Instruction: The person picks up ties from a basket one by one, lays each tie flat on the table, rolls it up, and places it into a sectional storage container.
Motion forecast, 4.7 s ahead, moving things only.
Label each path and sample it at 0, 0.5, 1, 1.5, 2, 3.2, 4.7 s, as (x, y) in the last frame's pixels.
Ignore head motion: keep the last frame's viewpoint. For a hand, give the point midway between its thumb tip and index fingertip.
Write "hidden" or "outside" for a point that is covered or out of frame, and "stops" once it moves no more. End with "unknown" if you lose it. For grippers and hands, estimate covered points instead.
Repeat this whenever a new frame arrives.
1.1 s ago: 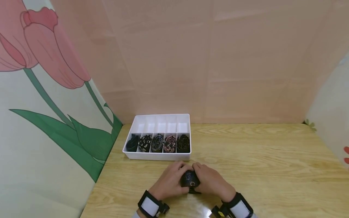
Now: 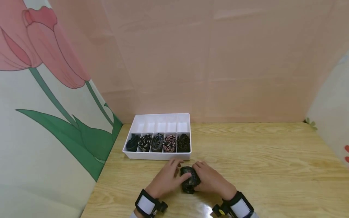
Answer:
dark patterned rolled tie: (190, 179) (191, 177) (190, 169) (189, 169) (185, 169) (176, 130) hidden
left hand: (198, 169) (202, 176) (198, 171) (199, 169) (197, 168) (187, 129) unknown
right hand: (202, 180) (201, 182) (202, 168) (201, 169) (202, 163) (199, 150) unknown

